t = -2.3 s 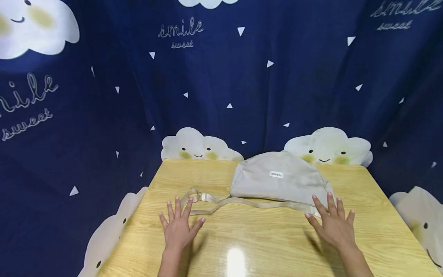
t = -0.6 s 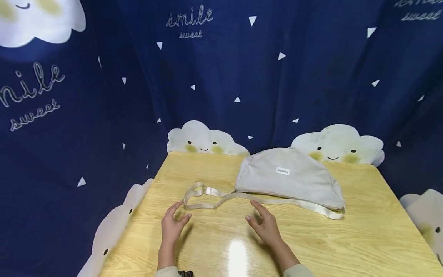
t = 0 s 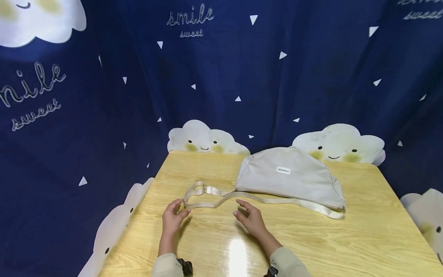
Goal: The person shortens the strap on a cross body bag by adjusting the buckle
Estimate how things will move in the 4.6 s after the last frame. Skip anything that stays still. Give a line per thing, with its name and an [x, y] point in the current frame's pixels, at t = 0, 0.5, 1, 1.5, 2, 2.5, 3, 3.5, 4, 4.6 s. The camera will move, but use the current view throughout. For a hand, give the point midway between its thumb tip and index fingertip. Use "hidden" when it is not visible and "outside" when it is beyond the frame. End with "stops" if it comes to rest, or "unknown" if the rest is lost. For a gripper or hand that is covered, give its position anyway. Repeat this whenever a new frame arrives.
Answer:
left hand: [189, 205] [190, 204] [191, 203] [194, 205] [198, 210] [201, 209] [210, 211] [214, 212] [217, 208] [221, 207]
right hand: [237, 206] [227, 203] [218, 202] [217, 207] [221, 208] [224, 208] [228, 204] [234, 201] [248, 200] [253, 201]

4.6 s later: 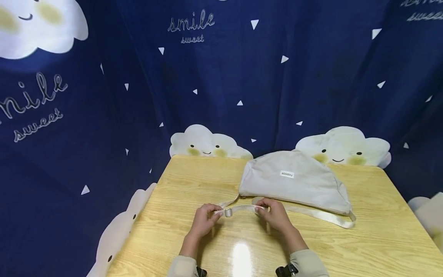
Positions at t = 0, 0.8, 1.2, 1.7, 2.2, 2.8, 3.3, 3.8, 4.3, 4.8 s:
left hand: [224, 212] [226, 213] [231, 216] [235, 216] stops
right hand: [257, 206] [243, 212] [244, 211] [246, 213] [249, 218] [249, 215] [247, 218] [241, 216] [250, 219] [251, 219]

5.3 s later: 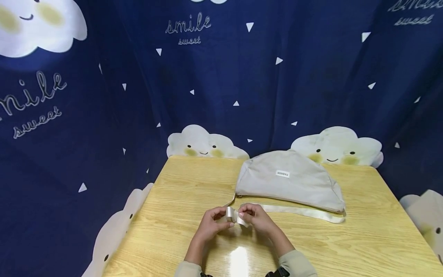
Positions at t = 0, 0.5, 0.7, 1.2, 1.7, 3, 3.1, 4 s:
left hand: [234, 217] [231, 215] [230, 215] [232, 217] [225, 212] [231, 214] [230, 214] [235, 217]

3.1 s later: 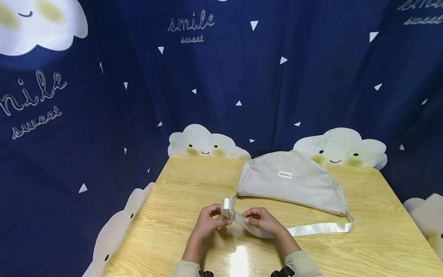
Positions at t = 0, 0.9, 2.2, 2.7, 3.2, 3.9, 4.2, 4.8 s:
left hand: [231, 216] [236, 219] [235, 218] [234, 217] [234, 221] [227, 219] [218, 217] [232, 220]

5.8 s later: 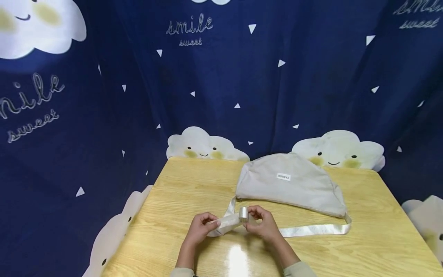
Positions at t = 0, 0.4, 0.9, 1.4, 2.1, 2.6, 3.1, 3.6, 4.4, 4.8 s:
left hand: [221, 222] [231, 223] [236, 219] [228, 219] [222, 217] [212, 212] [212, 213] [220, 212] [219, 211] [237, 221]

